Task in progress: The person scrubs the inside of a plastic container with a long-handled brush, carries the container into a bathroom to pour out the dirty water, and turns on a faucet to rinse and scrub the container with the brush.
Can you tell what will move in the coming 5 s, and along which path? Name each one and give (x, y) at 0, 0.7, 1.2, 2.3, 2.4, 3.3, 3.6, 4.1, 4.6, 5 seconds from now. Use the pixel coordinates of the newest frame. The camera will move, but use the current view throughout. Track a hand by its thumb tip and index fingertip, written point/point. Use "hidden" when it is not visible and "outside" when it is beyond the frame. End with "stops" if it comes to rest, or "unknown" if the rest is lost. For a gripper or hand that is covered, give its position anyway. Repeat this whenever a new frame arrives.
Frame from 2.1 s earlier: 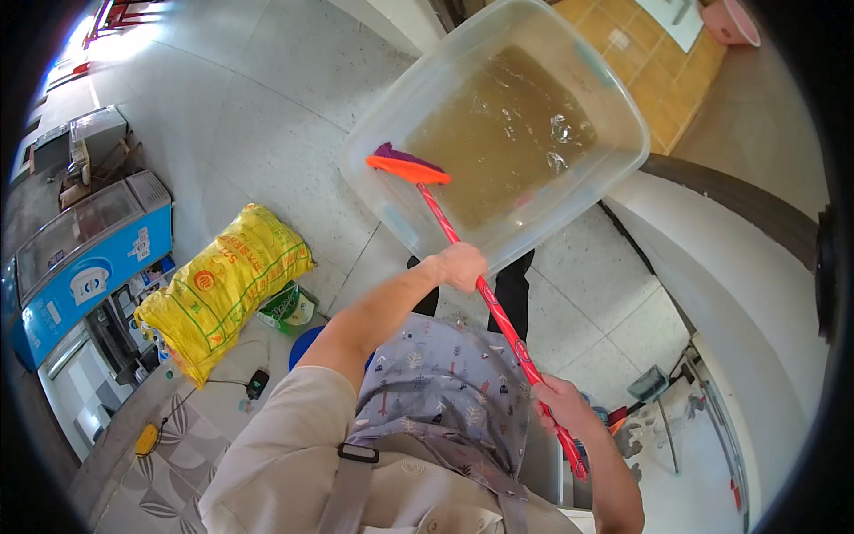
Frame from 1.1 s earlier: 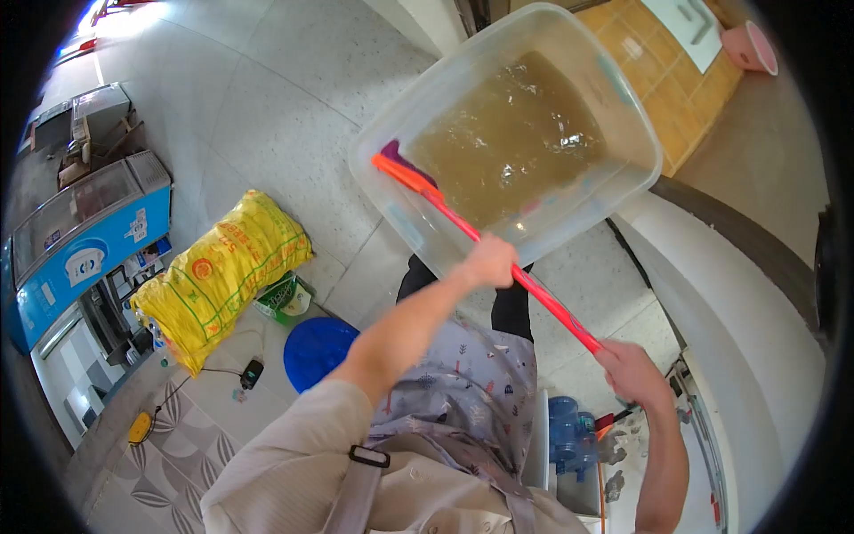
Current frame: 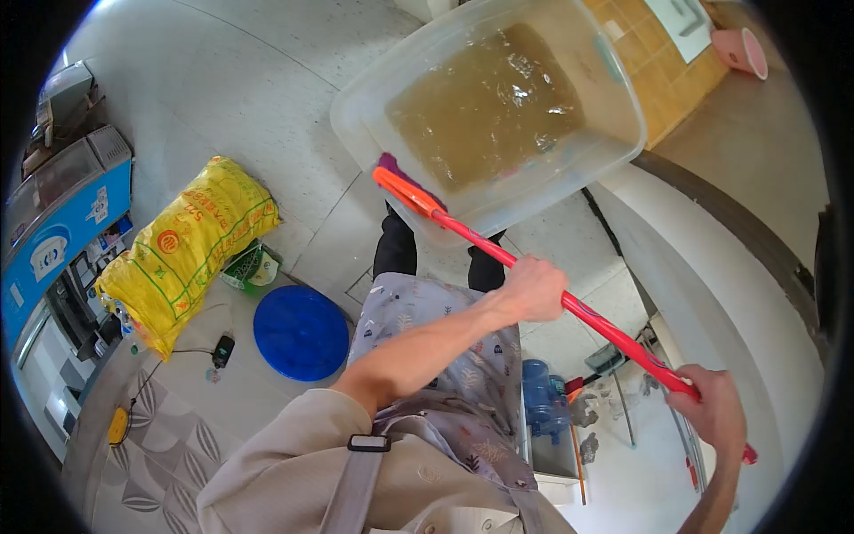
red long-handled brush with purple bristles: (496, 252) (502, 236) (519, 239) (472, 197) (464, 193) (475, 279) (469, 237) (479, 205) (478, 207) (435, 222)
left hand: (548, 300)/(547, 294) (563, 278)/(556, 275) (556, 229)/(536, 237) (489, 231)/(488, 226) (479, 233)/(479, 222) (504, 311)/(495, 304) (462, 232)/(459, 228) (477, 212)/(468, 205) (475, 208)/(472, 207) (431, 216)/(430, 212)
right hand: (676, 388)/(680, 377) (686, 381)/(703, 367) (662, 374)/(678, 322) (505, 297)/(511, 290) (489, 285)/(492, 280) (567, 453)/(565, 448) (537, 346)/(537, 346) (553, 289)/(557, 293) (551, 292)/(547, 284) (458, 315)/(458, 299)

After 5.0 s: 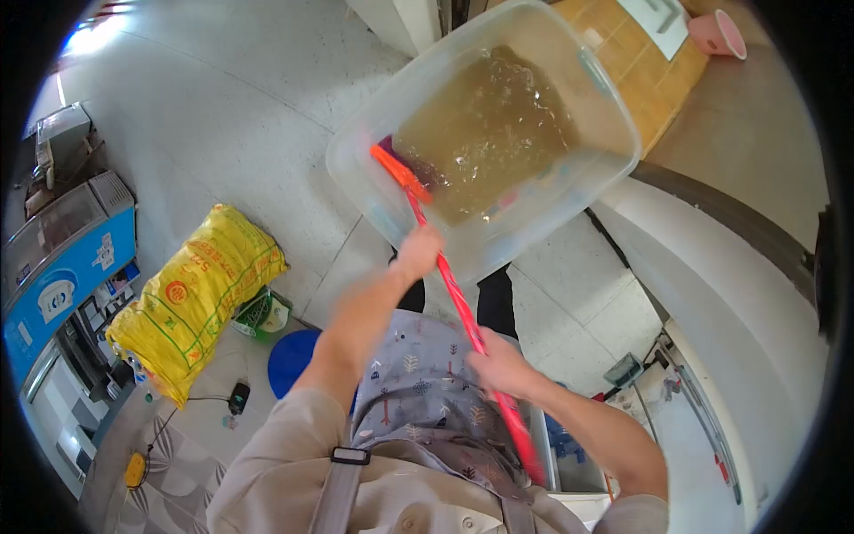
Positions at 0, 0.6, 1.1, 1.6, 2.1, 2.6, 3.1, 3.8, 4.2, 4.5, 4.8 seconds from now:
red long-handled brush with purple bristles: (442, 263) (471, 256) (463, 249) (521, 207) (528, 203) (608, 233) (540, 177) (481, 233) (471, 243) (496, 200) (552, 189)
left hand: (437, 256)/(436, 252) (467, 263)/(465, 257) (452, 254)/(450, 249) (506, 190)/(506, 187) (513, 191)/(514, 185) (587, 263)/(591, 263) (535, 196)/(541, 187) (496, 272)/(496, 260) (488, 276)/(485, 265) (506, 220)/(506, 211) (556, 202)/(556, 186)
right hand: (472, 356)/(471, 338) (516, 393)/(519, 367) (512, 391)/(507, 364) (534, 340)/(536, 309) (546, 328)/(545, 307) (565, 404)/(575, 375) (543, 270)/(554, 249) (523, 335)/(526, 313) (502, 343)/(500, 314) (523, 286)/(527, 260) (559, 260)/(564, 239)

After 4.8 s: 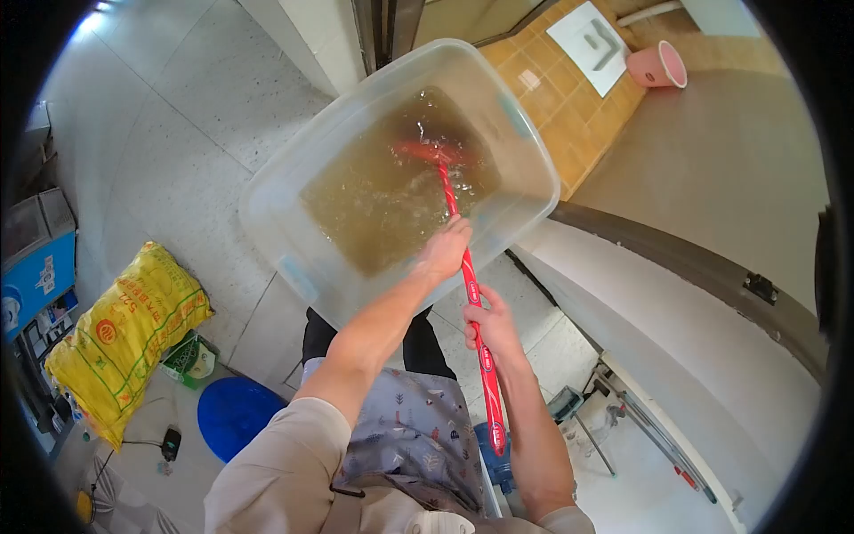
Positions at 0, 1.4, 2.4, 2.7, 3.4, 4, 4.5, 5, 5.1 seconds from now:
red long-handled brush with purple bristles: (460, 238) (377, 274) (282, 175) (252, 197) (191, 204) (211, 181) (193, 247) (220, 230) (207, 226)
left hand: (467, 250)/(467, 234) (335, 409)/(348, 383) (167, 130)/(156, 166) (163, 136)/(140, 164) unknown
right hand: (465, 312)/(473, 289) (368, 280)/(368, 281) (295, 176)/(304, 179) (273, 198)/(278, 203) (183, 199)/(196, 202) (240, 195)/(246, 196) (180, 242)/(189, 243) (207, 216)/(217, 217) (178, 206)/(188, 207)

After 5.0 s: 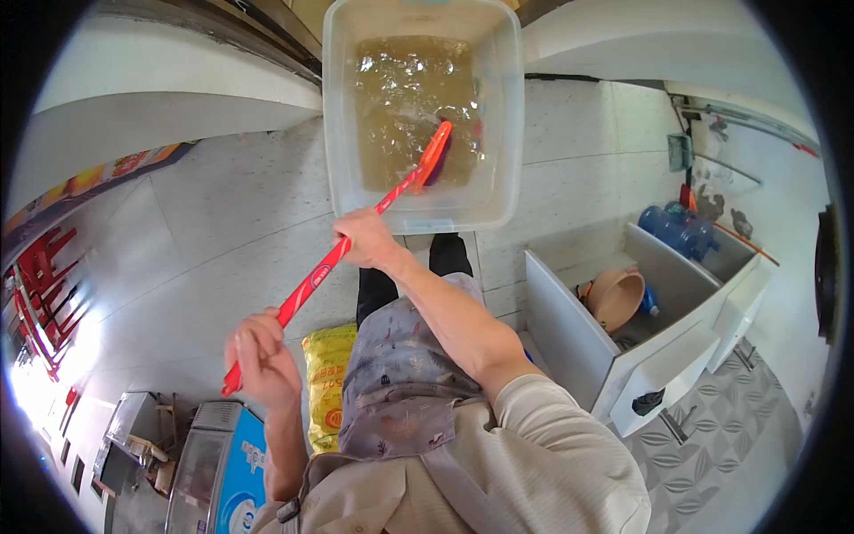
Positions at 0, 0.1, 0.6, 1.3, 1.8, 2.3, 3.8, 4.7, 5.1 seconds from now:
red long-handled brush with purple bristles: (360, 227) (354, 225) (389, 249) (349, 232) (408, 197) (429, 163) (400, 225) (462, 165) (481, 274)
left hand: (240, 331)/(259, 357) (201, 364)/(231, 389) (70, 362)/(113, 417) (244, 269)/(252, 303) (443, 292)/(416, 304) (464, 274)/(454, 271) (429, 302)/(408, 316) (559, 307)/(533, 326) outside
right hand: (336, 245)/(343, 237) (315, 256)/(322, 249) (327, 271)/(326, 265) (345, 231)/(345, 227) (397, 200)/(403, 200) (421, 156)/(420, 156) (389, 221)/(387, 218) (435, 151)/(434, 143) (451, 188)/(448, 179)

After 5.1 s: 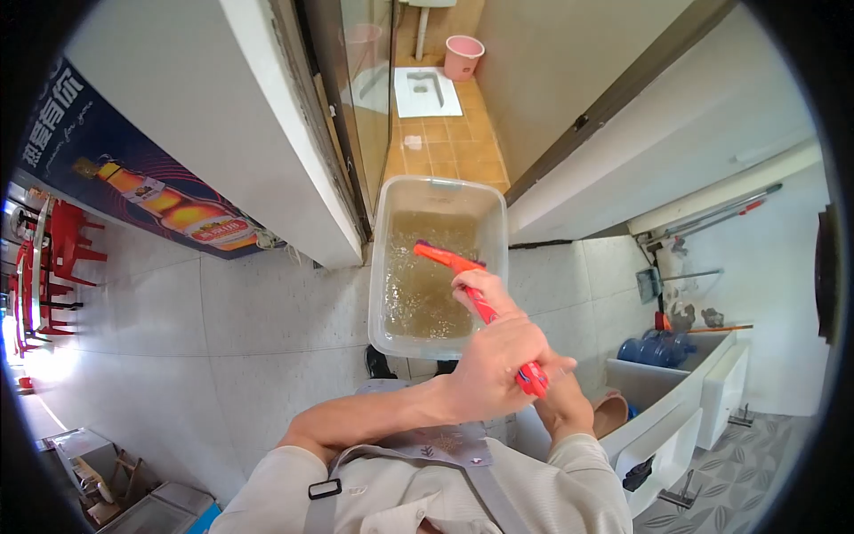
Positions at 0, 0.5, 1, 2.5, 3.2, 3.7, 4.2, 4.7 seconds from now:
red long-handled brush with purple bristles: (474, 295) (547, 160) (458, 228) (450, 234) (526, 353) (573, 373) (579, 378) (579, 378)
left hand: (565, 361)/(533, 362) (572, 373)/(545, 368) (457, 344)/(451, 324) (464, 334)/(461, 350) (326, 383)/(319, 389) (402, 371)/(395, 379) (379, 350)/(371, 356) (375, 345)/(370, 348)
right hand: (459, 293)/(458, 287) (562, 141)/(541, 138) (452, 248)/(450, 248) (446, 263)/(458, 247) (529, 446)/(533, 445) (585, 395)/(586, 397) (501, 373)/(503, 370) (484, 354)/(482, 353)

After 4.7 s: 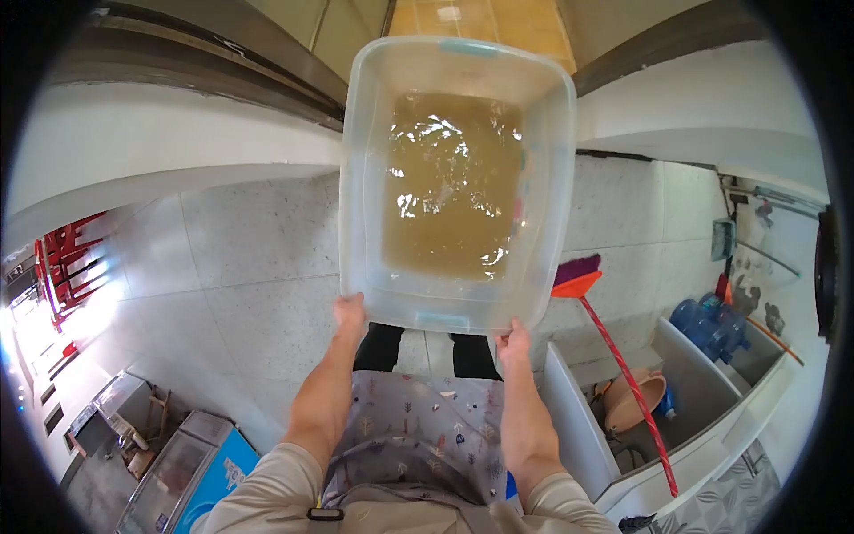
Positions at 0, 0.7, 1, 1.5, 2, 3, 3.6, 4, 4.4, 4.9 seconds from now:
large translucent plastic container: (455, 186) (464, 135) (471, 112) (466, 108) (471, 109) (470, 89) (468, 65) (469, 60) (467, 75) (468, 83)
left hand: (359, 296)/(355, 298) (342, 227)/(342, 230) (328, 129)/(328, 131) (326, 116)/(321, 125) (328, 98)/(330, 107) (330, 18)/(334, 32) outside outside outside outside
right hand: (513, 319)/(511, 315) (580, 246)/(575, 241) (610, 158)/(603, 154) (609, 140)/(602, 139) (618, 122)/(609, 125) (618, 41)/(612, 49) (604, 1)/(616, 22) outside/(598, 4) outside outside

